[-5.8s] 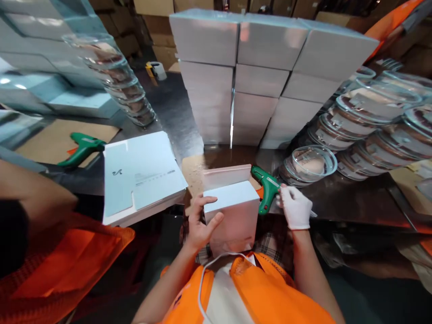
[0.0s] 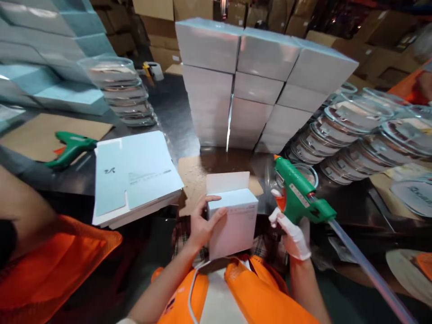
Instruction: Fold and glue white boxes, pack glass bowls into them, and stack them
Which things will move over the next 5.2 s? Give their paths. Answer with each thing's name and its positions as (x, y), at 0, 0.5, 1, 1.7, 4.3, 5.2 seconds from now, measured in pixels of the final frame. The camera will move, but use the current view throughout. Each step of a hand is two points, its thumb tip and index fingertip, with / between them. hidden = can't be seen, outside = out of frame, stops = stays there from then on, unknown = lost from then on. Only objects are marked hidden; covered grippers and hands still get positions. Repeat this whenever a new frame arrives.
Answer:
green hot glue gun: (298, 192) (256, 224) (279, 210) (286, 184) stops
white cardboard box: (232, 219) (238, 223) (233, 221) (238, 229) (338, 39) (338, 39)
white cardboard box: (135, 174) (135, 174) (135, 174) (135, 174) (212, 186) (209, 243)
left hand: (222, 208)/(219, 204) (237, 213)/(233, 209) (227, 213)/(222, 208) (230, 216)/(225, 210) (167, 215)/(168, 201) (195, 249)/(198, 222)
right hand: (274, 211)/(276, 216) (249, 231)/(251, 234) (268, 221)/(270, 219) (261, 194)/(259, 190) (253, 215)/(262, 201) (229, 271)/(223, 261)

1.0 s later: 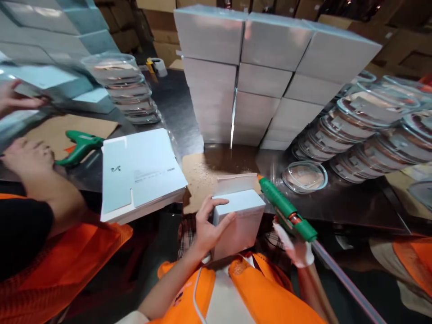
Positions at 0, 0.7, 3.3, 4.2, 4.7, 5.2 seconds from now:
green hot glue gun: (287, 211) (297, 185) stops
white cardboard box: (238, 219) (244, 227) (363, 14) stops
white cardboard box: (140, 171) (140, 171) (216, 184) (214, 239) (208, 215) (241, 221)
left hand: (231, 211)/(227, 206) (235, 214)/(229, 207) (171, 213)/(171, 198) (200, 245)/(202, 218) (199, 238)/(192, 224) (227, 247)/(223, 225)
right hand: (274, 220)/(276, 217) (267, 192)/(265, 187) (258, 215)/(269, 201) (234, 270)/(228, 259) (267, 236)/(270, 197) (270, 224)/(260, 211)

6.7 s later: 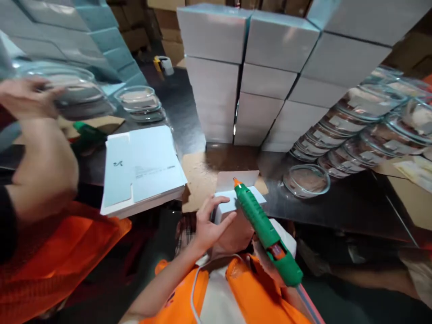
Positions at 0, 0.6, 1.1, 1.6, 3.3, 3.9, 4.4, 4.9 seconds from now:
green hot glue gun: (265, 232) (266, 204) (266, 192) stops
white cardboard box: (236, 212) (232, 213) (226, 214) (233, 223) (194, 225) (221, 194) (250, 202) (242, 198)
lidded glass bowl: (306, 181) (306, 181) (306, 181) (306, 181) (306, 185) hidden hidden (238, 200)
left hand: (232, 212)/(228, 205) (229, 216)/(224, 207) (214, 212)/(210, 202) (214, 210)/(208, 189) (196, 232)/(188, 217) (217, 221)/(189, 182) (250, 231)/(227, 188) (211, 232)/(218, 200)

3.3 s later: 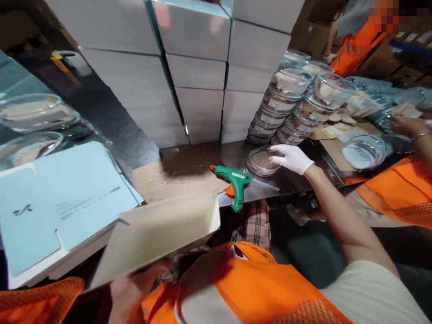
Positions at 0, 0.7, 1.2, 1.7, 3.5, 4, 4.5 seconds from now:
green hot glue gun: (234, 181) (234, 181) (234, 181) (234, 181) (218, 217) (244, 185) (230, 177)
white cardboard box: (162, 238) (177, 197) (211, 194) (205, 192) (203, 207) (194, 213) (195, 220)
lidded glass bowl: (263, 162) hidden hidden (201, 196) hidden hidden hidden
left hand: (166, 244)/(153, 232) (180, 226)/(136, 196) (217, 221)/(181, 189) (179, 238)/(182, 202) (193, 211)/(191, 204) (188, 212)/(182, 208) (182, 216)/(176, 208)

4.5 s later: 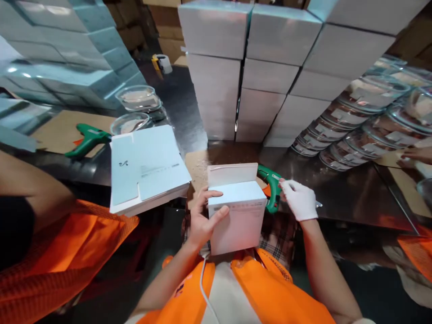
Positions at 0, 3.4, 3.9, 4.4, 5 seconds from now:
white cardboard box: (236, 214) (293, 8) stops
white cardboard box: (147, 167) hidden (254, 219) (220, 209) (217, 222)
stack of glass bowls: (334, 121) (341, 152) (339, 145) stops
right hand: (274, 180)/(276, 188) (409, 137)/(404, 124) (263, 226)/(266, 215) (269, 208)/(265, 199) (240, 229)/(240, 231)

